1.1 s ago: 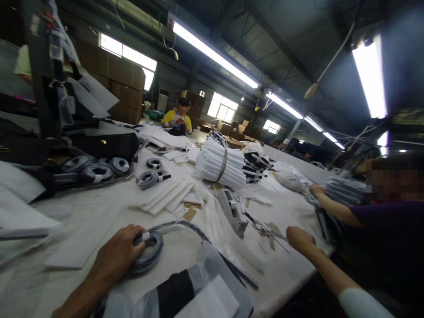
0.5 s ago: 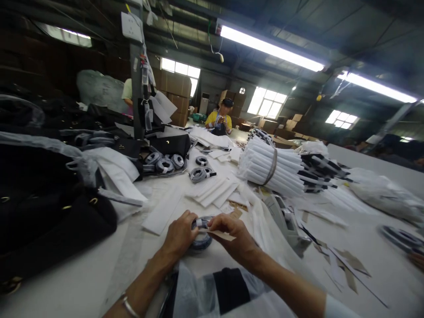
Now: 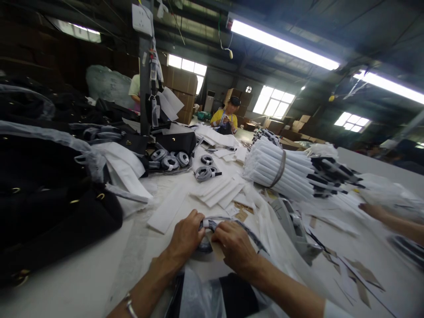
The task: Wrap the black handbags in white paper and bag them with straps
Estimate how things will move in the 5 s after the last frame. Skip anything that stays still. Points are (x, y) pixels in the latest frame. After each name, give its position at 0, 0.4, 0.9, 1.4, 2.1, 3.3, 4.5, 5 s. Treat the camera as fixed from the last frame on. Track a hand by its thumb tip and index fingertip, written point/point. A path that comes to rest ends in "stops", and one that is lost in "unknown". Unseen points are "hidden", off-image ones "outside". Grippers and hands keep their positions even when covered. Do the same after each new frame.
coiled strap in plastic: (206, 240) (206, 242) (207, 240) (202, 244) (202, 244) (202, 244) (206, 249) (203, 249)
brown paper hang tag: (216, 247) (208, 237) (214, 241) (213, 247) (205, 234) hidden hidden hidden
left hand: (205, 237)/(209, 230) (206, 236)/(210, 231) (207, 224)/(206, 228) (212, 226)/(211, 237) (199, 229)/(202, 219) (201, 227)/(204, 219) (206, 250)/(208, 241) (201, 248)/(206, 241)
right hand: (223, 248)/(218, 252) (212, 231)/(209, 233) (214, 233)/(214, 235) (210, 235)/(207, 235) (210, 241)/(201, 234) (204, 234)/(211, 229) (203, 238)/(208, 237) (204, 237)/(207, 236)

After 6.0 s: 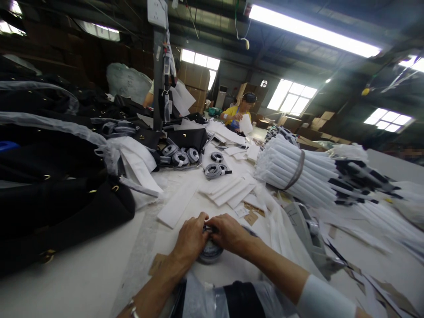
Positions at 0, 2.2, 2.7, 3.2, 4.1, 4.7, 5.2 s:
coiled strap in plastic: (210, 246) hidden (213, 235) (211, 236) (210, 239) (216, 241) (220, 233)
paper-wrapped black handbag: (229, 300) hidden outside outside (229, 313) (232, 309) outside
right hand: (218, 243)/(209, 237) (365, 276)/(363, 284) (356, 283)/(362, 298) (216, 238)/(224, 248) (220, 238)/(225, 240) (219, 233)/(217, 233) (251, 230)/(245, 210)

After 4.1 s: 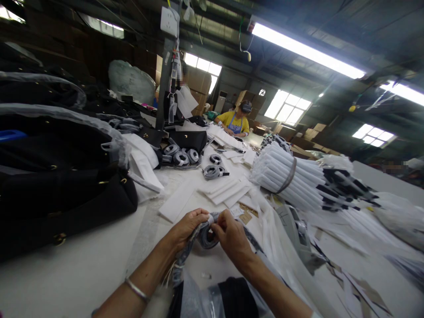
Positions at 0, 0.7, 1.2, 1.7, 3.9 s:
coiled strap in plastic: (209, 233) (214, 237) (218, 230) (218, 225) hidden
paper-wrapped black handbag: (225, 298) (227, 296) (238, 309) outside hidden
left hand: (216, 225)/(214, 226) (214, 228)/(215, 231) (206, 217)/(204, 212) (218, 234)/(213, 223) (330, 265)/(329, 248)
right hand: (218, 234)/(223, 235) (217, 230)/(215, 229) (247, 226)/(242, 209) outside unknown

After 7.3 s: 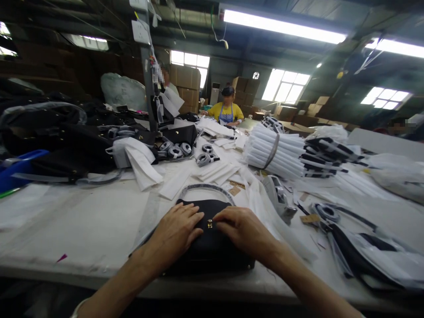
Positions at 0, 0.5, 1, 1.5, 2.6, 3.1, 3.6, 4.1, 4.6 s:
black handbag with gold clasp: (207, 237) (205, 245) (207, 248) (208, 251) (210, 231) (206, 230) (208, 223) stops
left hand: (202, 240)/(209, 225) (195, 235)/(205, 227) (199, 235)/(206, 239) (201, 246)/(206, 235) (186, 237)/(191, 234) (179, 201)/(180, 191) (191, 184)/(188, 181) (207, 174)/(205, 170) (204, 172)/(203, 167)
right hand: (222, 230)/(215, 229) (215, 247)/(208, 245) (213, 245)/(216, 249) (219, 213)/(216, 207) (191, 221)/(191, 224) (189, 217)/(188, 217) (184, 220)/(183, 211) (185, 221)/(182, 211) (180, 224)/(180, 216)

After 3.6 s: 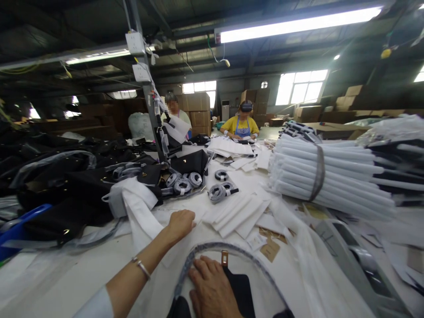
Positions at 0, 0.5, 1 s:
left hand: (201, 232)/(197, 226) (223, 211)/(220, 204) (218, 207)/(217, 200)

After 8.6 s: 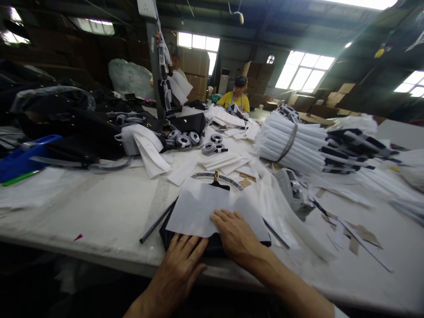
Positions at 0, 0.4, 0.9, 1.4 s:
left hand: (202, 269)/(214, 249) (203, 271)/(212, 254) (208, 248)/(217, 242) (213, 253)/(222, 243)
right hand: (227, 239)/(216, 225) (218, 264)/(216, 230) (219, 270)/(217, 233) (220, 269)/(218, 232)

